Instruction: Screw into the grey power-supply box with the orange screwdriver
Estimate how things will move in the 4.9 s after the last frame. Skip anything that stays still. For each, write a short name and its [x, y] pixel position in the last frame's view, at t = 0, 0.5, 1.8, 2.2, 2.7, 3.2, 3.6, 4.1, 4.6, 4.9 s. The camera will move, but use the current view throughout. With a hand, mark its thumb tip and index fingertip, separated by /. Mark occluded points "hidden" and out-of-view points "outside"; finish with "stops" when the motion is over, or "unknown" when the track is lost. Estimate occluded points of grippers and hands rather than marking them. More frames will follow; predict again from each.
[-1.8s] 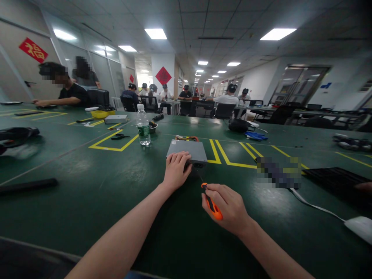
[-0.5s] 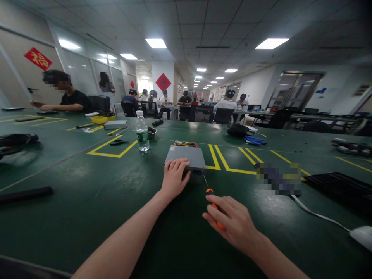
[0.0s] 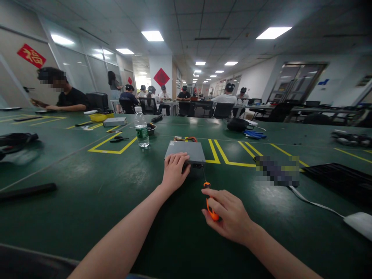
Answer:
orange and black screwdriver: [209, 198] [206, 196] [206, 195] [203, 196] [205, 196] [205, 196] [204, 196] [205, 196] [206, 197] [201, 196]
right hand: [206, 211]/[205, 204] [206, 215]/[202, 199] [204, 215]/[203, 201] [203, 216]/[200, 201] [203, 215]/[201, 201] [202, 215]/[201, 205] [202, 215]/[199, 204] [201, 216]/[200, 204] [202, 216]/[203, 205] [203, 217]/[196, 203]

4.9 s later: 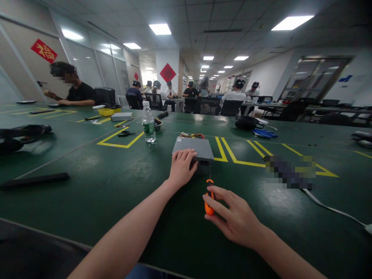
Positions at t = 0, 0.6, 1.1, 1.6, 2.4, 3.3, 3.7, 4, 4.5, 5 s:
orange and black screwdriver: [210, 194] [213, 194] [216, 194] [217, 193] [209, 191] [203, 193] stops
right hand: [212, 214]/[205, 200] [210, 213]/[210, 202] [210, 211]/[213, 200] [213, 206]/[213, 196] [208, 202]/[204, 193] [202, 214]/[196, 198] [201, 215]/[195, 200] [202, 216]/[198, 199] [201, 217]/[195, 199] [203, 215]/[195, 200]

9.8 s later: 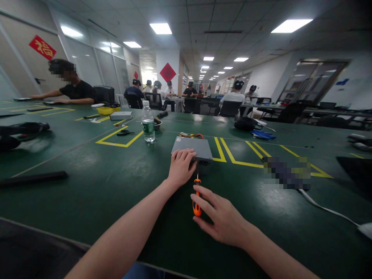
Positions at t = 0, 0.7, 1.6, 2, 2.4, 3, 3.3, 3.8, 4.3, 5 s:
orange and black screwdriver: [197, 194] [200, 194] [198, 194] [198, 193] [198, 194] [199, 194] [203, 194] [207, 193] [204, 193] [209, 194]
right hand: [198, 217]/[193, 199] [198, 215]/[198, 203] [198, 216]/[193, 199] [198, 216]/[192, 199] [199, 217]/[192, 199] [198, 214]/[192, 199] [198, 214]/[200, 201] [204, 203]/[205, 200] [203, 206]/[199, 194] [206, 198]/[208, 201]

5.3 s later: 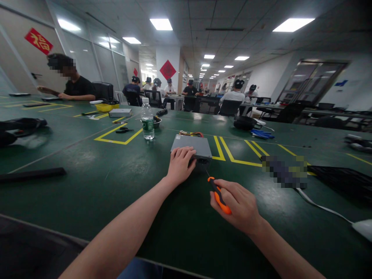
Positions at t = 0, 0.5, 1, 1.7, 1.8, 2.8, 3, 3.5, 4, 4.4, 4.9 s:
right hand: [214, 194]/[217, 197] [219, 191]/[221, 194] [219, 191]/[216, 188] [216, 195]/[215, 192] [216, 199]/[215, 191] stops

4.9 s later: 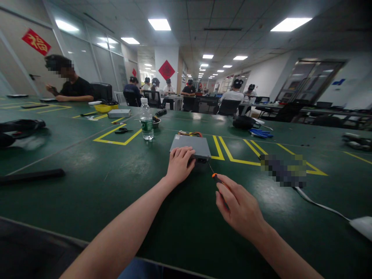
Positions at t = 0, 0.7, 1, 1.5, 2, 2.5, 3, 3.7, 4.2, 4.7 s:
orange and black screwdriver: [220, 186] [220, 188] [221, 186] [220, 186] [219, 188] [208, 188] [207, 187] [202, 188] stops
left hand: [194, 160]/[196, 153] [194, 160]/[196, 153] [194, 160]/[196, 153] [194, 160]/[196, 154] [194, 160]/[196, 154] [193, 160]/[196, 154] [194, 160]/[196, 154] [195, 163]/[197, 156] [197, 163]/[198, 165] [192, 163]/[197, 149]
right hand: [220, 195]/[214, 188] [215, 194]/[217, 188] [218, 194]/[213, 187] [216, 193]/[213, 186] [215, 192]/[216, 187] [208, 194]/[205, 189] [207, 198]/[200, 192] [203, 206]/[196, 189] stops

